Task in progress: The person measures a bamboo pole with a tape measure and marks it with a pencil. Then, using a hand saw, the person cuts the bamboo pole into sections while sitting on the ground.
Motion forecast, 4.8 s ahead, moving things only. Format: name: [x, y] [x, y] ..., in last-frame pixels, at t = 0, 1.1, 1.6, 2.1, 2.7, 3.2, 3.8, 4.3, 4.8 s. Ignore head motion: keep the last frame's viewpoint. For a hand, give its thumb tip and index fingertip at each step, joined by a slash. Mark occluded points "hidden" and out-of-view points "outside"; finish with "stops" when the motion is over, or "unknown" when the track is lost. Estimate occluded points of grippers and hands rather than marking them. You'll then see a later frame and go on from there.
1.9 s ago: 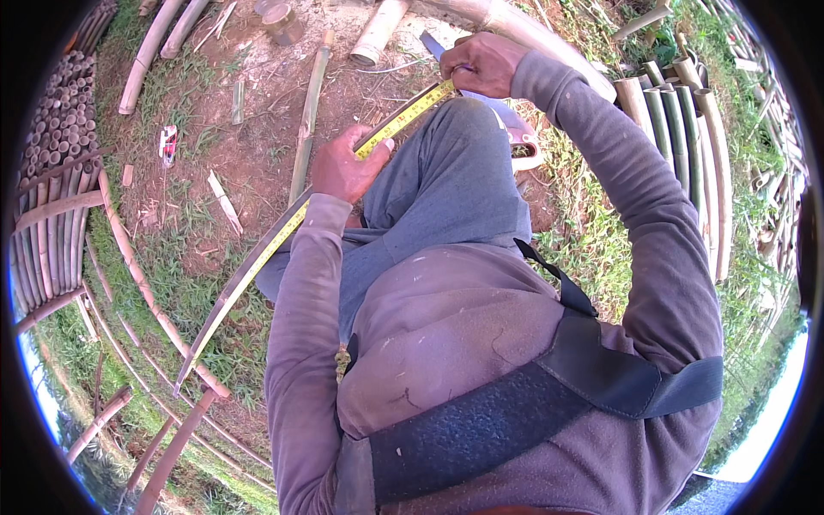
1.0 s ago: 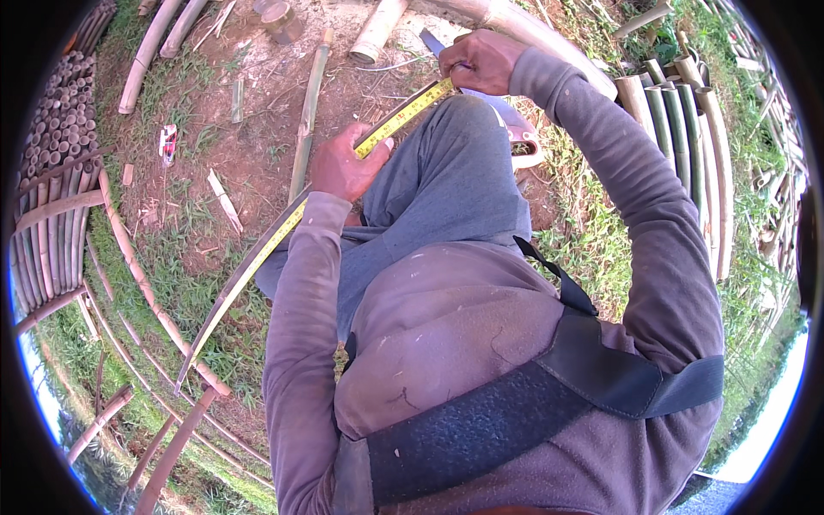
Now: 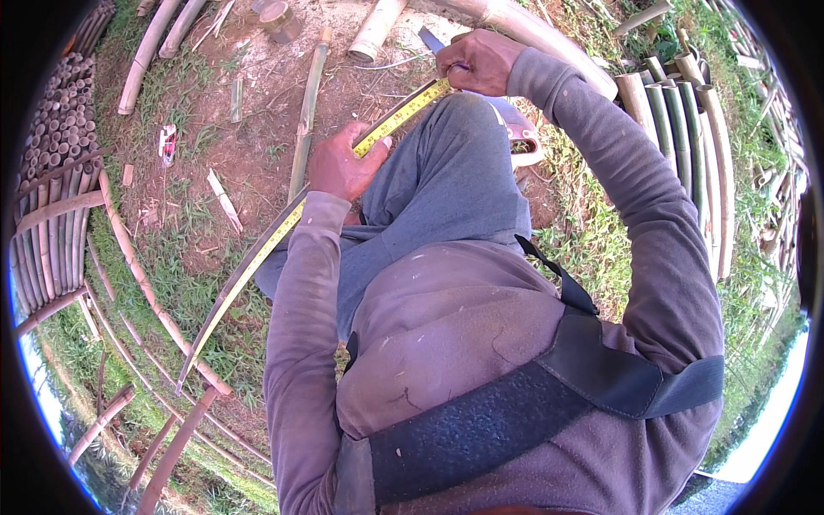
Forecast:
long flat bamboo strip: [291, 206] [295, 198] [295, 196] [287, 201] [284, 201] [282, 206] [280, 207] [263, 218] [248, 247]
turquoise and pink tape measure with yellow tape: [402, 116] [403, 114] [405, 102] [436, 77] [468, 100] [480, 103] [479, 141] [477, 150] [455, 165]
left hand: [388, 141]/[371, 135] [387, 138]/[365, 125] [385, 138]/[363, 129] [374, 142]/[352, 136] [365, 145]/[343, 132] [363, 155]/[340, 136] [357, 155]/[338, 139] [342, 143]/[333, 124] [336, 124]/[344, 124]
right hand: [456, 73]/[454, 72] [452, 73]/[449, 72] [457, 61]/[444, 50] [590, 14]/outside [689, 93]/[690, 81] [620, 95]/[616, 76] [622, 172]/[616, 161] [585, 167]/[585, 169] [544, 195]/[539, 193]

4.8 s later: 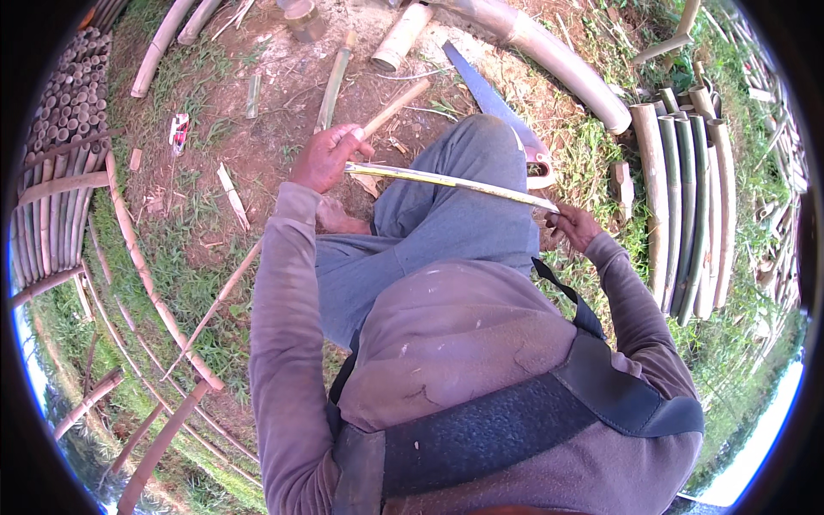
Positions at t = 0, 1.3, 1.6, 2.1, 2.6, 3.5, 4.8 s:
long flat bamboo strip: [257, 248] [231, 249] [236, 228] [232, 219] [254, 246] [306, 238] [328, 230]
turquoise and pink tape measure with yellow tape: [470, 184] [397, 117] [382, 133] [354, 227] [333, 255] [438, 143] [445, 155]
left hand: [357, 133]/[364, 133] [315, 126]/[322, 116] [301, 127]/[304, 115] [332, 85]/[334, 70] [361, 130]/[376, 121] [413, 163]/[404, 155] [412, 174]/[403, 179]
right hand: [552, 220]/[547, 217] outside [379, 64]/[382, 69] [357, 69]/[339, 91] [367, 159]/[368, 158] [476, 121]/[474, 118] [477, 129]/[479, 131]

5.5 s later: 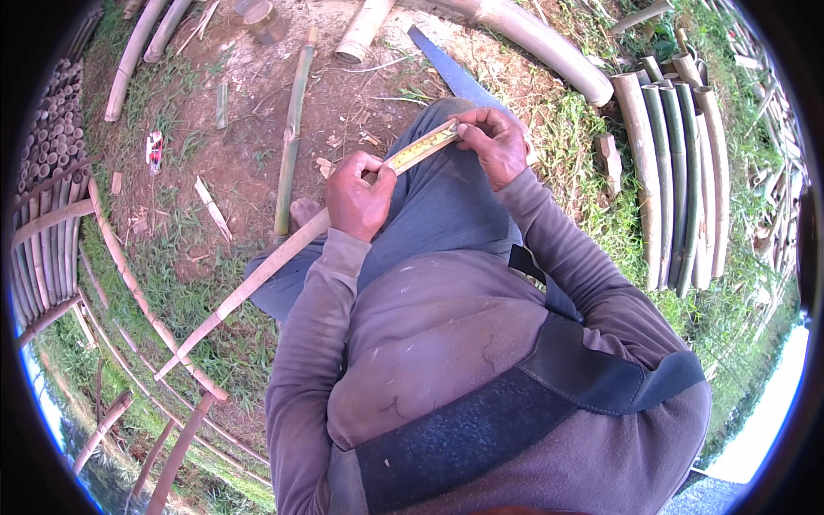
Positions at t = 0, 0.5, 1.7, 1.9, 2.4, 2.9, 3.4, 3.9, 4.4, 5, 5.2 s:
long flat bamboo strip: [313, 228] [312, 233] [305, 244] [304, 244] [297, 249] [310, 245] [327, 233] [324, 234] [292, 242] [256, 252] [247, 253]
turquoise and pink tape measure with yellow tape: [422, 148] [419, 146] [426, 160] [427, 160] [448, 162] [446, 172] [437, 179] [440, 176] [426, 160] [364, 182] [363, 178]
hand saw with orange handle: [466, 86] [466, 86] [466, 86] [466, 86] [466, 86] [466, 86] [466, 86] [466, 86] [466, 86] [514, 100] [503, 79]
left hand: [387, 167]/[379, 170] [389, 171]/[383, 173] [390, 177]/[384, 181] [392, 178]/[384, 179] [411, 182]/[402, 186] [414, 192]/[401, 195] [408, 196]/[398, 184] [406, 194]/[395, 194] [395, 178]/[386, 172] [370, 142]/[361, 132] [362, 133]/[352, 122]
right hand: [459, 129]/[458, 117] [460, 137]/[460, 114] [460, 135]/[461, 131] [462, 134]/[462, 133] [477, 135]/[481, 136] [477, 143]/[481, 145] [472, 153]/[481, 158] [483, 144]/[490, 148] [497, 160]/[505, 154] [539, 167]/[543, 167] [529, 156]/[536, 158]

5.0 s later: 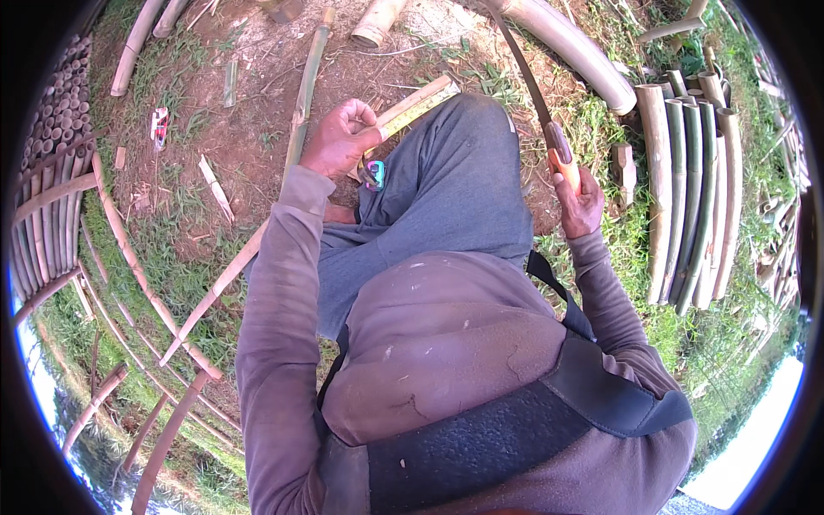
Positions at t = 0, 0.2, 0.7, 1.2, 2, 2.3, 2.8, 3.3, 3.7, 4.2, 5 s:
long flat bamboo strip: [257, 239] [248, 240] [256, 230] [263, 237] [274, 232] [276, 232] [256, 224] [253, 228] [242, 220] [221, 252] [321, 226]
turquoise and pink tape measure with yellow tape: [373, 174] [373, 170] [378, 178] [368, 175] [395, 156] [383, 168] [374, 169] [379, 161] [355, 174] [388, 218] [537, 184]
hand saw with orange handle: [538, 103] [530, 81] [520, 47] [488, 79] stops
left hand: [383, 133]/[374, 121] [375, 123]/[365, 110] [365, 134]/[361, 112] [373, 147]/[370, 125] [391, 157]/[379, 135] [384, 152]/[375, 132] [359, 137]/[353, 115] [360, 149]/[355, 117] [342, 137]/[330, 123] [332, 139]/[325, 133] [438, 167]/[425, 124]
right hand: [556, 175]/[560, 174] [548, 164]/[554, 165] [529, 116]/[547, 111] [480, 99]/[484, 93] [442, 99]/[450, 98] [443, 98]/[452, 97] [419, 120]/[432, 105] [395, 147]/[411, 122] [365, 168]/[375, 113] [386, 181]/[382, 185] [572, 132]/[561, 134]

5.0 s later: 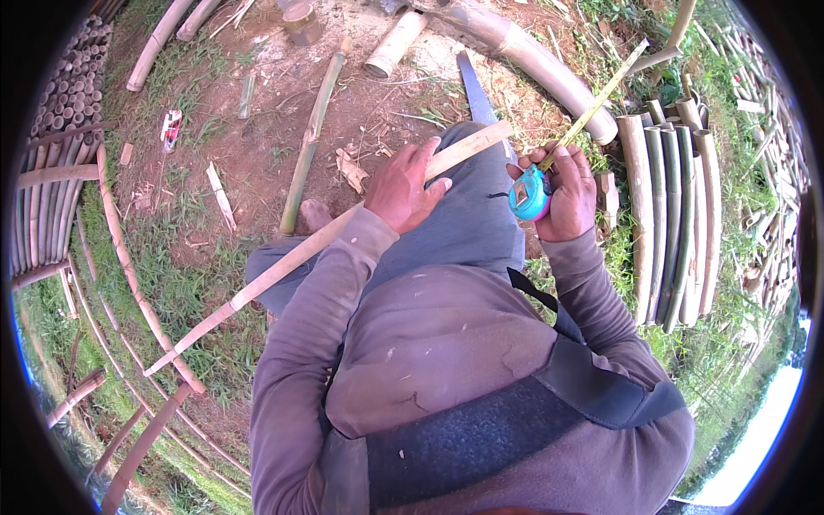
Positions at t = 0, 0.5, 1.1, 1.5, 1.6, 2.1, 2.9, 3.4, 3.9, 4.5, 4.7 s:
long flat bamboo strip: [328, 234] [362, 233] [362, 233] [371, 226] [371, 225] [373, 223] [372, 219] [368, 221] [368, 222] [337, 244] [349, 235]
turquoise and pink tape measure with yellow tape: [529, 194] [458, 220] [397, 253] [405, 251] [404, 252] [399, 247] [395, 246] [390, 248] [390, 248] [404, 270] [404, 270]
left hand: [442, 182]/[432, 144] [463, 235]/[446, 179] [401, 254]/[395, 244] [413, 251]/[406, 231] [411, 252]/[404, 228] [403, 246]/[397, 225] [398, 241]/[394, 222] [399, 240]/[395, 223] [400, 242]/[396, 225] [429, 227]/[424, 208] [446, 191]/[433, 173]
right hand: [559, 148]/[549, 150] [462, 190]/[456, 188] [515, 170]/[508, 173] [522, 153]/[515, 150] [522, 153]/[515, 148] [518, 153]/[513, 149] [490, 167]/[490, 139] [470, 178]/[465, 161] [467, 180]/[467, 163] [461, 177]/[464, 155] [462, 176]/[463, 148]

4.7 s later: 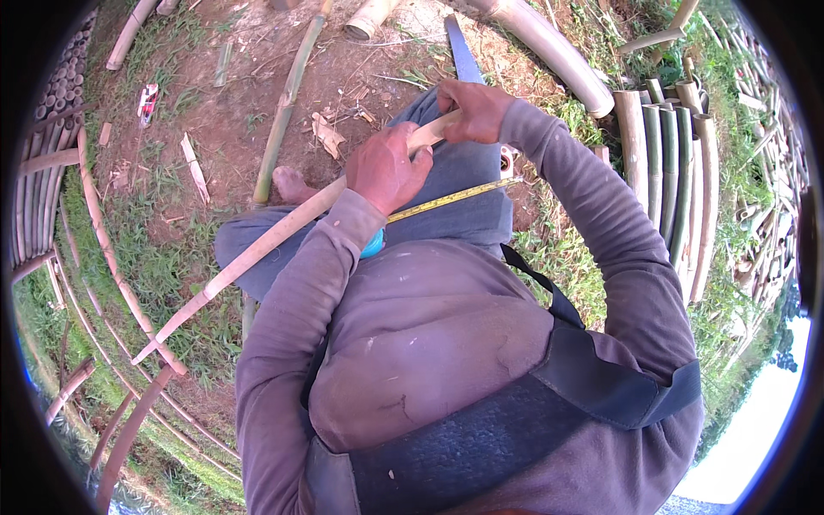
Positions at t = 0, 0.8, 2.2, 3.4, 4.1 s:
long flat bamboo strip: [322, 201] [325, 196] [232, 172] [225, 139] [230, 132]
hand saw with orange handle: [469, 70] [469, 70] [476, 94] [411, 53] [390, 38]
left hand: [426, 153]/[413, 133] [437, 143]/[413, 143] [366, 56]/[350, 65] [351, 12]/[332, 26] [350, 28]/[323, 20]
right hand: [445, 138]/[447, 109] [445, 114]/[454, 82] [523, 216]/[536, 187] [490, 184]/[494, 170] [459, 150]/[480, 96]

